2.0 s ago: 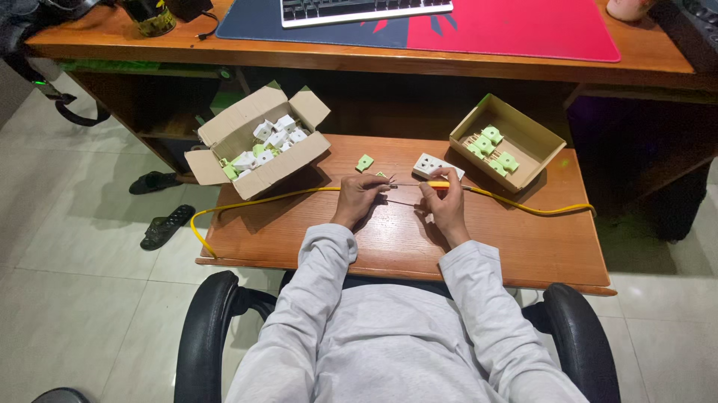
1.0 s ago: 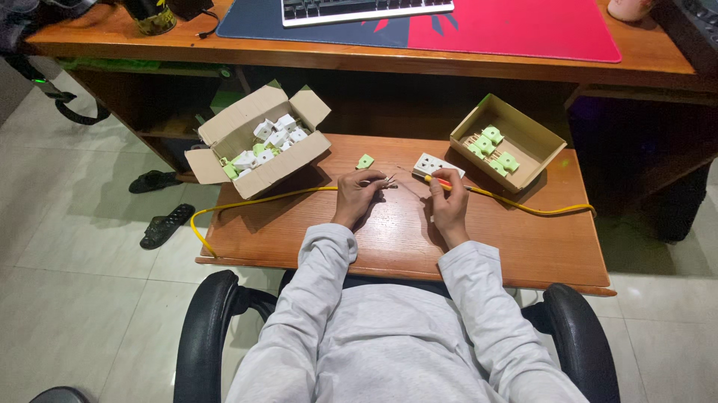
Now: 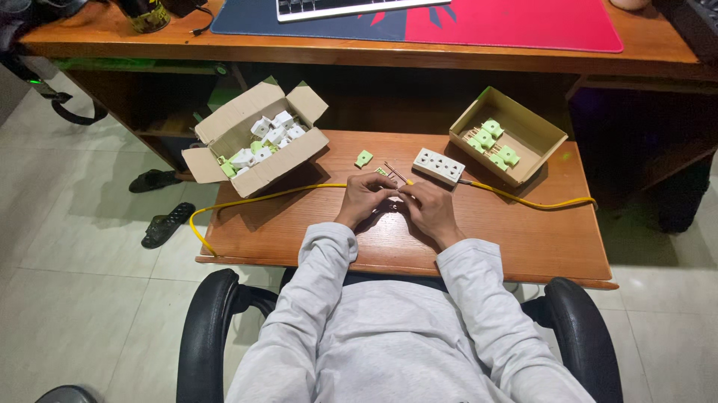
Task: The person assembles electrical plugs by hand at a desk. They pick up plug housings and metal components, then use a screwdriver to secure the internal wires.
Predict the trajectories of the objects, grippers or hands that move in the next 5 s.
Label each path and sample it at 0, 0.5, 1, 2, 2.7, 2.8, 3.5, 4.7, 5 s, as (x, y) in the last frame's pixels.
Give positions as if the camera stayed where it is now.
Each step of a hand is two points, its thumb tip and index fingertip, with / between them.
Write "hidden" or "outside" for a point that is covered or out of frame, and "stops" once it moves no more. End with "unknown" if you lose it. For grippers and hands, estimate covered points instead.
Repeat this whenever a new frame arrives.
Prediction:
green plug body with metal pins: (381, 172) (381, 172) (381, 172) (384, 174) (392, 177) (391, 175) (390, 196) (383, 179) (383, 180)
left hand: (399, 193)/(398, 184) (370, 167)/(365, 154) (367, 162)/(363, 150) (380, 190)/(377, 176) (387, 182)/(391, 166) (386, 181)/(389, 164) (384, 200)/(386, 190) (376, 184)/(380, 174) (377, 184)/(381, 174)
right hand: (400, 194)/(398, 190) (408, 185)/(409, 185) (409, 185)/(409, 186) (411, 185)/(412, 185) (409, 188)/(410, 187) (409, 188)/(410, 187) (403, 192)/(403, 191) (398, 194)/(402, 194) (398, 187)/(401, 182)

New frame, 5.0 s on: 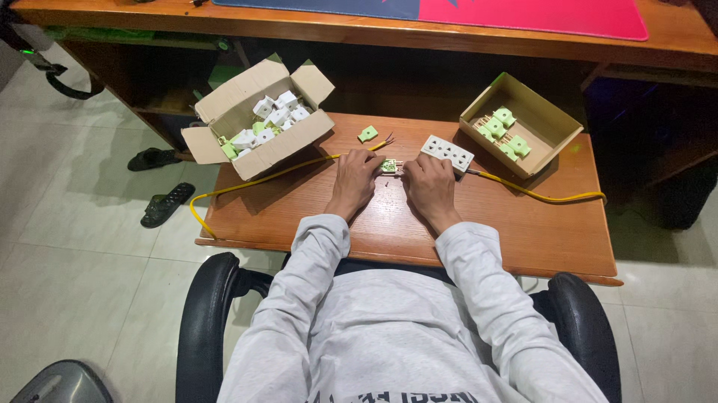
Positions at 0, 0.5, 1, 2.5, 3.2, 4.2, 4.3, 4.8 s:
green plug cover: (368, 133) (368, 133) (372, 133) (390, 163) (385, 160) stops
left hand: (382, 170)/(386, 161) (382, 171)/(387, 161) (374, 144)/(374, 134) (382, 170)/(386, 161) (386, 169)/(387, 155) stops
right hand: (403, 174)/(407, 169) (403, 167)/(401, 168) (407, 166)/(407, 166) (405, 170)/(406, 169) (386, 187)/(388, 181) stops

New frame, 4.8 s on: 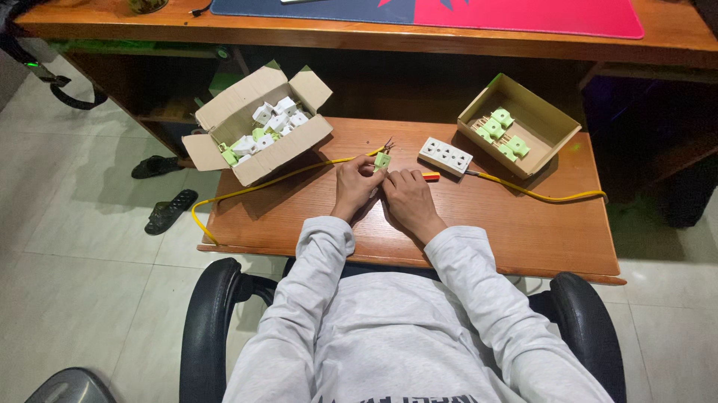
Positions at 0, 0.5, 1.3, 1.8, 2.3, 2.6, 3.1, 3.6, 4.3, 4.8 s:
green plug body with metal pins: (381, 161) (382, 161) (382, 161) (382, 162) (382, 160) (381, 161) (395, 167) stops
left hand: (384, 171)/(380, 159) (385, 170)/(380, 159) (387, 170)/(382, 159) (386, 170)/(380, 158) (386, 171)/(381, 158) (386, 170)/(381, 159) (399, 181)/(397, 168) stops
right hand: (390, 187)/(387, 184) (393, 180)/(388, 182) (389, 180)/(389, 179) (391, 179)/(394, 180) (394, 178)/(398, 177) (397, 177)/(403, 179) (392, 173)/(392, 177) (394, 170)/(398, 173) (395, 169)/(407, 157) (394, 172)/(400, 171)

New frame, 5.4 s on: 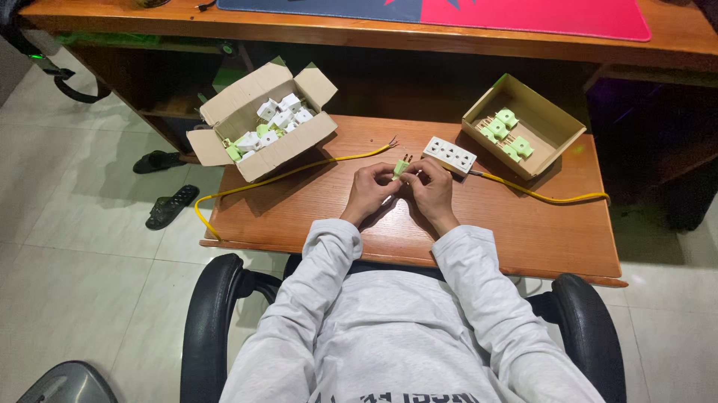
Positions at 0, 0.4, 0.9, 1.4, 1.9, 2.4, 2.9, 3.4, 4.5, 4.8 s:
left hand: (404, 181)/(403, 166) (402, 181)/(403, 166) (401, 175)/(397, 160) (370, 144)/(369, 136) (374, 142)/(376, 142) (379, 146)/(376, 146) (373, 155)/(375, 140) (399, 171)/(405, 163) stops
right hand: (398, 171)/(405, 170) (401, 169)/(413, 164) (407, 168)/(411, 161) (407, 169)/(407, 163) (402, 172)/(405, 163) (400, 175)/(403, 165) (400, 175)/(402, 165) (402, 172)/(404, 162) (401, 170)/(405, 157) (400, 170)/(404, 154)

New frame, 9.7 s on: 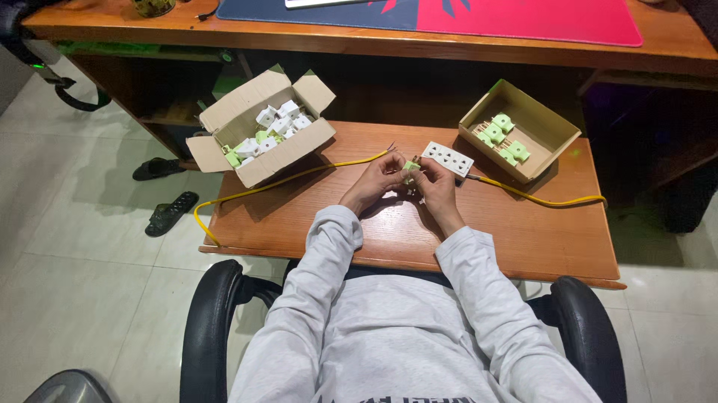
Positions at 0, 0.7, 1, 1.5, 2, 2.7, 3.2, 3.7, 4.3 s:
red and yellow screwdriver: hidden (420, 174) (420, 174) (420, 174) (420, 174) (411, 159) (399, 156) (389, 153) (418, 179)
green plug body with metal pins: (411, 168) (422, 163) (435, 159) (459, 158) (487, 159) (479, 160) (470, 162) (467, 163) (440, 170)
left hand: (415, 169)/(410, 165) (396, 162)/(391, 155) (395, 174)/(391, 164) (381, 173)/(384, 157) (399, 186)/(402, 174) (422, 187)/(412, 148) (430, 190)/(437, 173) (431, 172)/(427, 172) (417, 167)/(427, 166)
right hand: (409, 168)/(410, 158) (423, 161)/(422, 158) (441, 154)/(437, 154) (464, 156)/(464, 152) (494, 158)/(491, 157) (485, 158)/(483, 156) (476, 160)/(476, 156) (473, 160)/(474, 157) (439, 170)/(445, 163)

